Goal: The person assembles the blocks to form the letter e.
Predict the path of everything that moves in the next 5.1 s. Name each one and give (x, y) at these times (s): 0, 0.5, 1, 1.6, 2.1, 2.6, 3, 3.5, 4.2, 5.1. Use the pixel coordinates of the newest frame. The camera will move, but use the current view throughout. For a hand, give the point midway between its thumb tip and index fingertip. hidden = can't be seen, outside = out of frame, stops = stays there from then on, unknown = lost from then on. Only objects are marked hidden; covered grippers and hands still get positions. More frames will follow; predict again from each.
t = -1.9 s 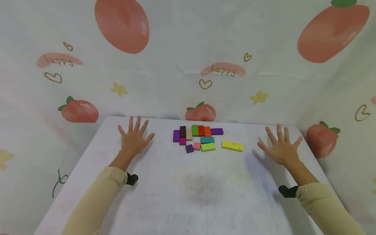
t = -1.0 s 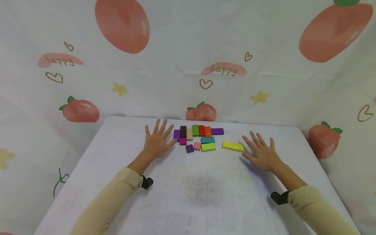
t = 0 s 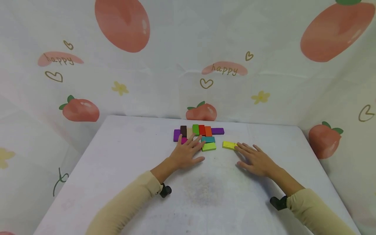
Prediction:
lime green rectangular block: (209, 147) (209, 148) (209, 149) (210, 153) (209, 157) (210, 164) hidden hidden hidden hidden
long yellow block: (231, 146) (231, 146) (232, 148) (232, 153) (232, 158) (231, 165) (231, 169) (231, 169) (230, 171) (230, 175)
right hand: (235, 156) (235, 157) (236, 159) (237, 164) (238, 171) (236, 178) (236, 182) (236, 182) (236, 185) (235, 189)

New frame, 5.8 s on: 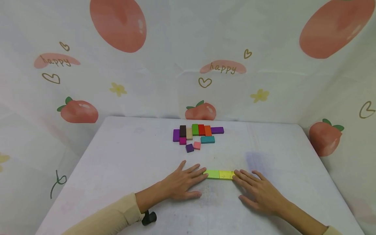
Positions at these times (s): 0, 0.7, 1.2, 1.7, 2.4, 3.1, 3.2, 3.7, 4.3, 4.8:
dark purple square block: (190, 148) (190, 148) (190, 148) (190, 149) (193, 163) (198, 172) (199, 172) (200, 174) (200, 174) (199, 171)
left hand: (204, 186) (204, 186) (200, 163) (187, 157) (188, 174) (191, 183) unknown

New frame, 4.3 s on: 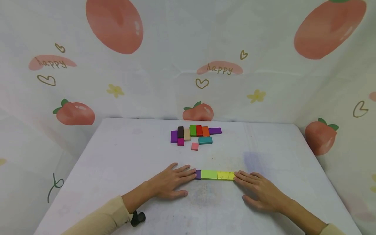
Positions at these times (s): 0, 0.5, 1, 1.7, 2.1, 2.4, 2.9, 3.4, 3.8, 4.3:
right hand: (237, 189) (237, 189) (237, 189) (237, 189) (235, 178) (232, 158) (224, 140) (218, 137) (216, 139) (221, 139)

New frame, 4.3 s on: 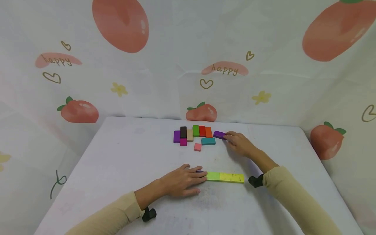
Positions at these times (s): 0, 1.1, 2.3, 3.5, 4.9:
purple rectangular block: (220, 135) (230, 144) (235, 152) (240, 162) (241, 166)
right hand: (225, 141) (235, 147) (238, 156) (245, 168) (244, 173)

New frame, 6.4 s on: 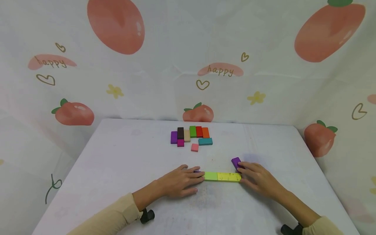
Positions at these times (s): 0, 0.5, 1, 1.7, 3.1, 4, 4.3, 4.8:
teal rectangular block: (205, 141) (205, 141) (205, 141) (206, 141) (219, 149) (227, 152) stops
left hand: (200, 187) (201, 186) (204, 171) (202, 148) (212, 155) (220, 157) stops
right hand: (238, 177) (240, 189) stops

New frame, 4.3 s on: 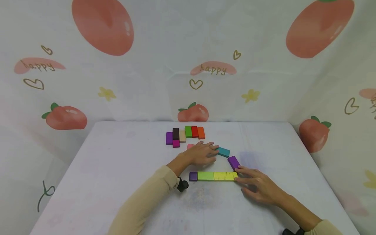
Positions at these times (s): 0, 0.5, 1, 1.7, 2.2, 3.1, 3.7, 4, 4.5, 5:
left hand: (217, 156) (218, 155) (218, 155) (217, 153) (218, 152) (218, 151) (218, 151) (215, 144) (197, 143) (200, 141)

